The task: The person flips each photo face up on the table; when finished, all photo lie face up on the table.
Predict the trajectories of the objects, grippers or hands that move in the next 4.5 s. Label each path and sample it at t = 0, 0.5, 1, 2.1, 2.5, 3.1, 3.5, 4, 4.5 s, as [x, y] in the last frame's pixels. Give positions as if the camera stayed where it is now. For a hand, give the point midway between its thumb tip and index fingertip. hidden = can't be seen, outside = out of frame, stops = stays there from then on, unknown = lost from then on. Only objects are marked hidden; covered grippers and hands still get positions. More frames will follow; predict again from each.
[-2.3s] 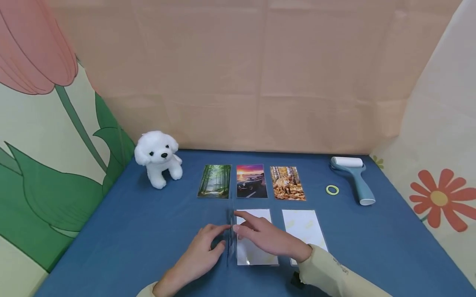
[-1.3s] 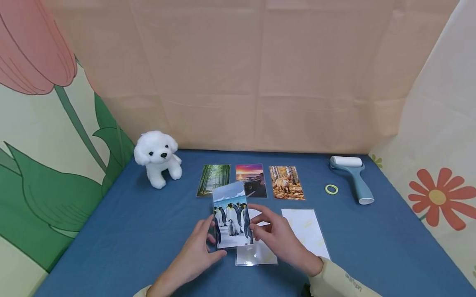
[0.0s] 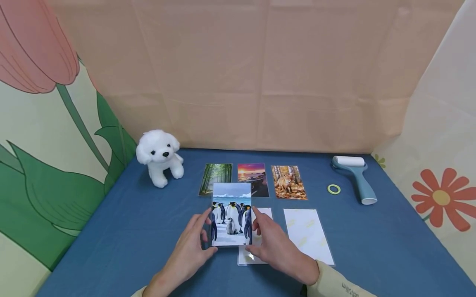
penguin photo: [232, 214] [228, 216] [215, 224] [209, 231] stops
left hand: [212, 229] [211, 230] [197, 239] [191, 245] [190, 245] [220, 236] [234, 242] [238, 244] [239, 243]
right hand: [245, 227] [242, 230] [228, 240] [220, 247] [220, 247] [248, 231] [270, 237] [273, 246] [269, 246]

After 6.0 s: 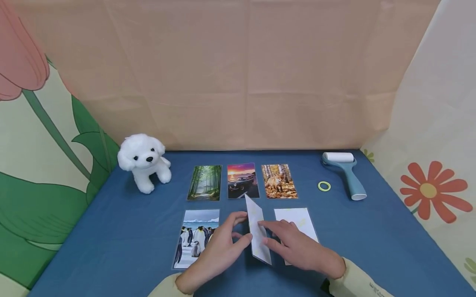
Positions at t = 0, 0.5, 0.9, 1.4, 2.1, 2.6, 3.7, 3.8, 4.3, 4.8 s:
raccoon photo: [257, 229] [266, 231] [271, 228] [274, 227] [262, 219] [254, 218] [251, 222] [251, 224] [249, 233] [246, 235]
left hand: [248, 223] [259, 229] [269, 246] [268, 247] [248, 235] [237, 231] [234, 237] [234, 239] [232, 250] [230, 254]
right hand: [257, 232] [264, 224] [271, 222] [277, 217] [275, 219] [269, 228] [265, 237] [265, 239] [261, 247] [259, 251]

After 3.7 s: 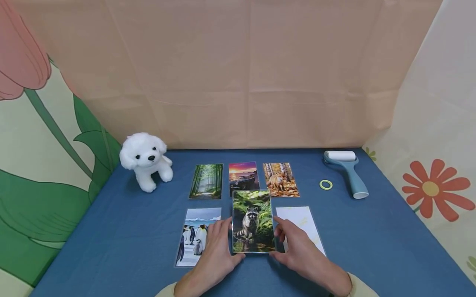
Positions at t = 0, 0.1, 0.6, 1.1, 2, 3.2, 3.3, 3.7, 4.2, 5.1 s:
raccoon photo: [253, 221] [252, 223] [250, 232] stops
left hand: [236, 236] [236, 238] [234, 248] [232, 252] [237, 246] [282, 250] [284, 250] [286, 248] [286, 247] [294, 232]
right hand: [267, 235] [266, 237] [263, 246] [261, 249] [260, 247] [315, 241] [316, 241] [315, 241] [315, 242] [311, 243]

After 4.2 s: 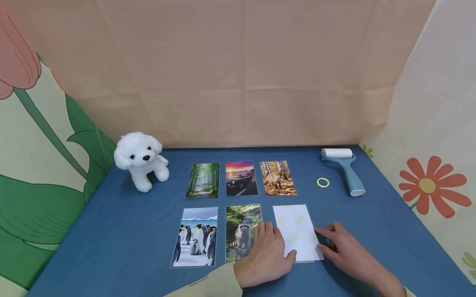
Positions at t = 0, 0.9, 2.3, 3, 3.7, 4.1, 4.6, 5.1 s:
zebra photo: [296, 233] [301, 229] [316, 229] [313, 220] [308, 213] [301, 213] [293, 214] [291, 218]
left hand: [283, 246] [291, 230] [320, 246] [311, 238] [299, 231] [284, 228] [275, 229] [274, 233]
right hand: [312, 240] [308, 241] [312, 224] [316, 218] [319, 213] [317, 217] [311, 222] [307, 231]

